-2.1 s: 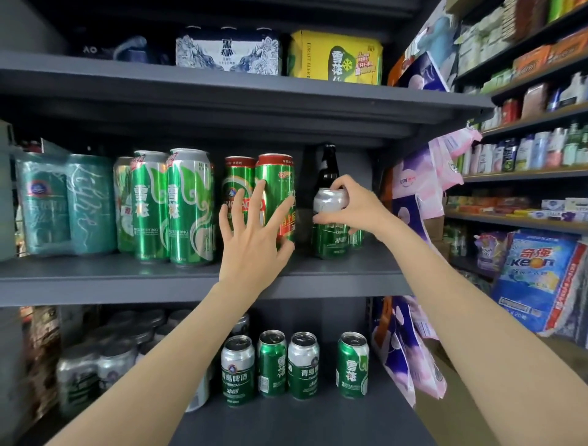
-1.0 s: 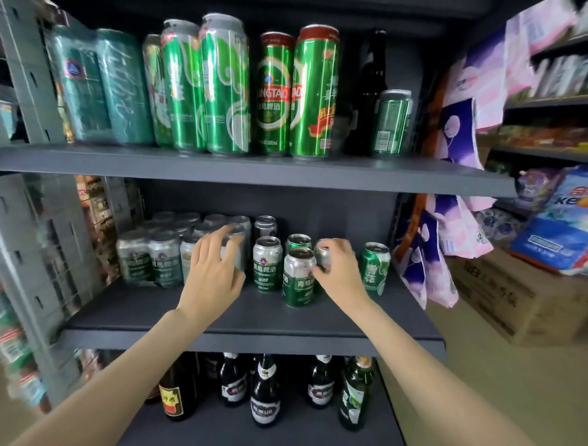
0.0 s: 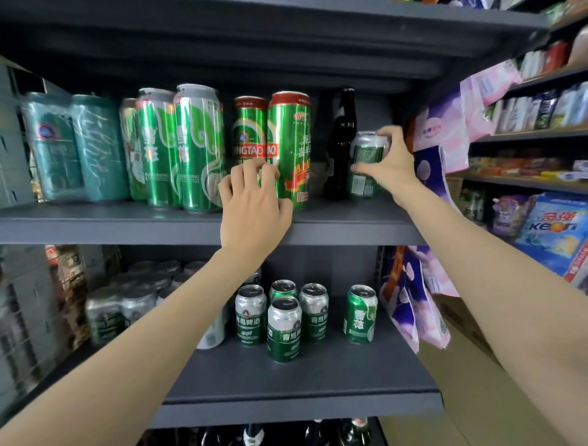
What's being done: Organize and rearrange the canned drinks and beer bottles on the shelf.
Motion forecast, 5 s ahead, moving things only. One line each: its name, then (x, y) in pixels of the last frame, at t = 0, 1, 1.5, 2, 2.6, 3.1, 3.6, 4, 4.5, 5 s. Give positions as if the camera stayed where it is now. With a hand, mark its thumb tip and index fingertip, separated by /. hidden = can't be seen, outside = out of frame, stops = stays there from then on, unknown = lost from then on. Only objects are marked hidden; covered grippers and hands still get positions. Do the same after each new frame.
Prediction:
short green and silver Tsingtao can: (284, 328) (284, 328) (284, 328) (284, 328) (290, 327) (309, 329) (277, 315) (285, 330) (279, 316) (276, 317)
short green and silver Tsingtao can: (367, 164) (347, 342) (338, 340) (338, 340) (338, 340) (338, 340) (340, 338) (328, 338) (306, 319) (307, 319)
short green Snow beer can: (283, 290) (283, 290) (283, 290) (277, 291) (338, 291) (334, 286) stops
short green Snow beer can: (360, 314) (360, 314) (360, 314) (360, 314) (360, 314) (366, 328) (350, 319) stops
left hand: (274, 199)/(267, 182) (278, 344)/(277, 309) (290, 319)/(283, 297) (234, 333)/(233, 323) (287, 333)/(291, 314) (315, 320)/(327, 291) (301, 324)/(315, 288) (279, 365)/(280, 310) (261, 336)/(270, 304) (285, 210)/(292, 173)
right hand: (352, 165)/(377, 135) (346, 353)/(348, 312) (309, 305)/(313, 288) (266, 300)/(276, 286) (326, 276)/(335, 271) (335, 315)/(348, 288) (322, 341)/(332, 289) (326, 349)/(321, 305) (315, 320)/(307, 286) (360, 202)/(373, 176)

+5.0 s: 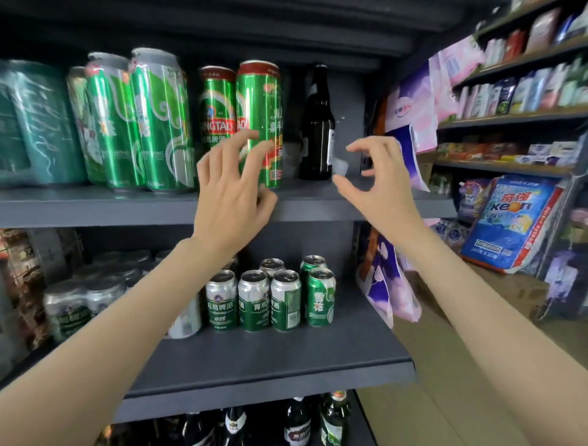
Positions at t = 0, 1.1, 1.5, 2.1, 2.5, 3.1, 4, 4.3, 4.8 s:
dark beer bottle with blue cap: (317, 127) (335, 117) (332, 211) outside outside (272, 443) (258, 433) outside outside
left hand: (258, 186)/(263, 146) (270, 155)/(272, 116) (222, 282)/(234, 249) outside/(205, 424) outside outside/(231, 409) (211, 440)/(231, 390) outside/(218, 424) (184, 354)/(197, 322)
right hand: (333, 176)/(346, 150) (310, 113)/(343, 88) (313, 248)/(324, 180) outside/(262, 437) outside/(275, 427) outside/(286, 419) outside/(274, 405) outside/(261, 417) (272, 310)/(269, 271)

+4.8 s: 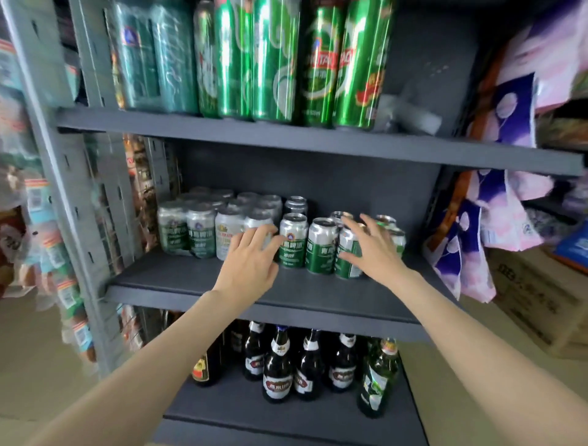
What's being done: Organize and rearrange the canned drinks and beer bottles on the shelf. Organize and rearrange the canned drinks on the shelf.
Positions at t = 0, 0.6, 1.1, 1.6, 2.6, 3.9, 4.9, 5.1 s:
left hand: (264, 270)/(277, 246) (282, 72)/(253, 39) (283, 115)/(250, 72) outside outside outside outside outside
right hand: (340, 253)/(342, 218) (352, 101)/(351, 80) (335, 114)/(372, 87) outside outside outside outside outside

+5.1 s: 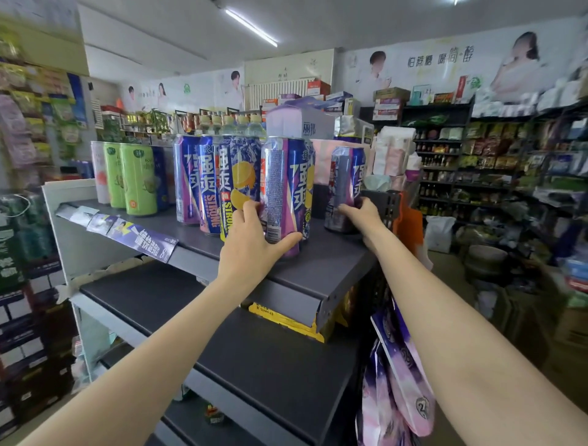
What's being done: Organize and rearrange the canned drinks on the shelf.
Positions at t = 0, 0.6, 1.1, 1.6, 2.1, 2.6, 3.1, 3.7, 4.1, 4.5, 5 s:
tall blue and purple Strong can: (284, 196) (284, 195) (286, 195) (286, 195) (286, 194) (287, 195) (287, 195) (299, 193) (312, 197) (313, 195) (309, 189)
tall blue and purple Strong can: (345, 189) (339, 189) (335, 178) (335, 178) (335, 178) (335, 178) (335, 178) hidden hidden hidden hidden
tall blue and yellow lemon Strong can: (308, 190) (308, 190) (308, 188) (337, 191) (333, 192) (335, 191) (328, 189) (326, 190) hidden hidden hidden
left hand: (301, 231)/(260, 204) (300, 231)/(261, 204) (298, 229)/(260, 203) (298, 229)/(260, 203) (297, 228)/(260, 203) (294, 232)/(260, 194) (296, 232)/(261, 197) (304, 226)/(275, 210) (213, 196)/(204, 176) (204, 204)/(186, 179) (194, 195)/(176, 172)
right hand: (334, 207)/(354, 200) (331, 213)/(354, 206) (300, 225)/(303, 204) (317, 218)/(348, 207) (316, 221)/(341, 199) (315, 223)/(340, 200) (309, 224)/(330, 199) (321, 214)/(329, 194) (280, 223)/(324, 188) (281, 216)/(313, 205) (222, 196)/(255, 181)

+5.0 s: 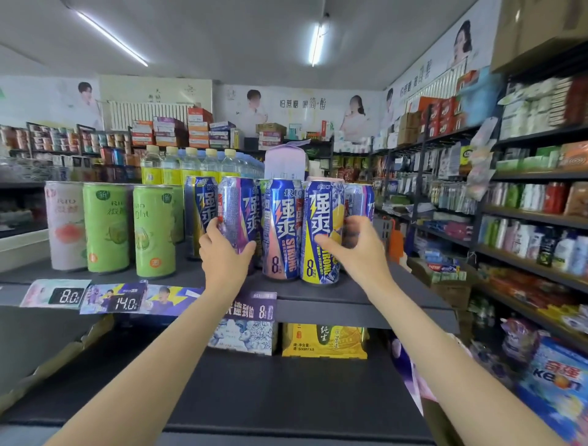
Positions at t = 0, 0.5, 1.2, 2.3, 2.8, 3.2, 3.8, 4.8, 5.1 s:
tall blue and yellow lemon Strong can: (322, 232) (357, 233) (318, 229) stops
tall blue and pink Strong can: (282, 229) (282, 229) (275, 228) (235, 223) stops
tall blue and purple Strong can: (239, 225) (239, 224) (211, 218) (198, 217) stops
tall green and blue Strong can: hidden (310, 218) (310, 218) (298, 223) stops
left hand: (251, 240)/(213, 217) (251, 247)/(215, 221) (222, 242)/(188, 219) (231, 236)/(216, 197) (250, 247)/(224, 193) (247, 244)/(224, 193) (245, 243)/(227, 196) (248, 249)/(226, 197) (242, 243)/(226, 198)
right hand: (316, 239)/(339, 221) (332, 248)/(377, 227) (262, 243)/(293, 221) (274, 237)/(295, 220) (296, 256)/(289, 235) (296, 245)/(294, 229) (287, 248)/(322, 220) (281, 248)/(317, 241) (282, 247)/(324, 233)

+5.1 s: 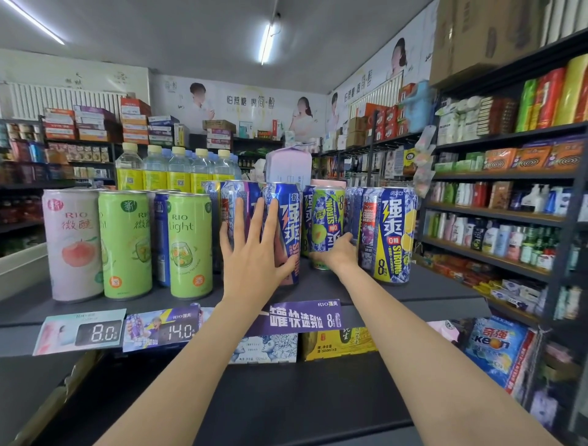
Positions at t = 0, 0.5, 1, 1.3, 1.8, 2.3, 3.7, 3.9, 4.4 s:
tall blue and pink Strong can: (286, 232) (286, 232) (286, 232) (286, 232) (286, 232) (286, 232) (283, 233) (288, 234) (329, 229)
tall green and blue Strong can: (327, 228) (322, 226) (325, 226) (334, 244) (337, 232) (326, 226) (324, 224) (324, 224) hidden
left hand: (294, 251)/(268, 205) (293, 251)/(268, 204) (290, 258)/(267, 205) (290, 259)/(269, 205) (294, 253)/(269, 205) (293, 253)/(269, 203) (246, 254)/(235, 203) (250, 255)/(230, 205) (263, 262)/(219, 215)
right hand: (309, 251)/(345, 235) (307, 254)/(336, 242) (316, 251)/(348, 240) (333, 236)/(358, 220) (323, 203)/(345, 179) (312, 242)/(340, 221) (269, 277)/(287, 246) (276, 273)/(294, 246) (319, 263)/(337, 247)

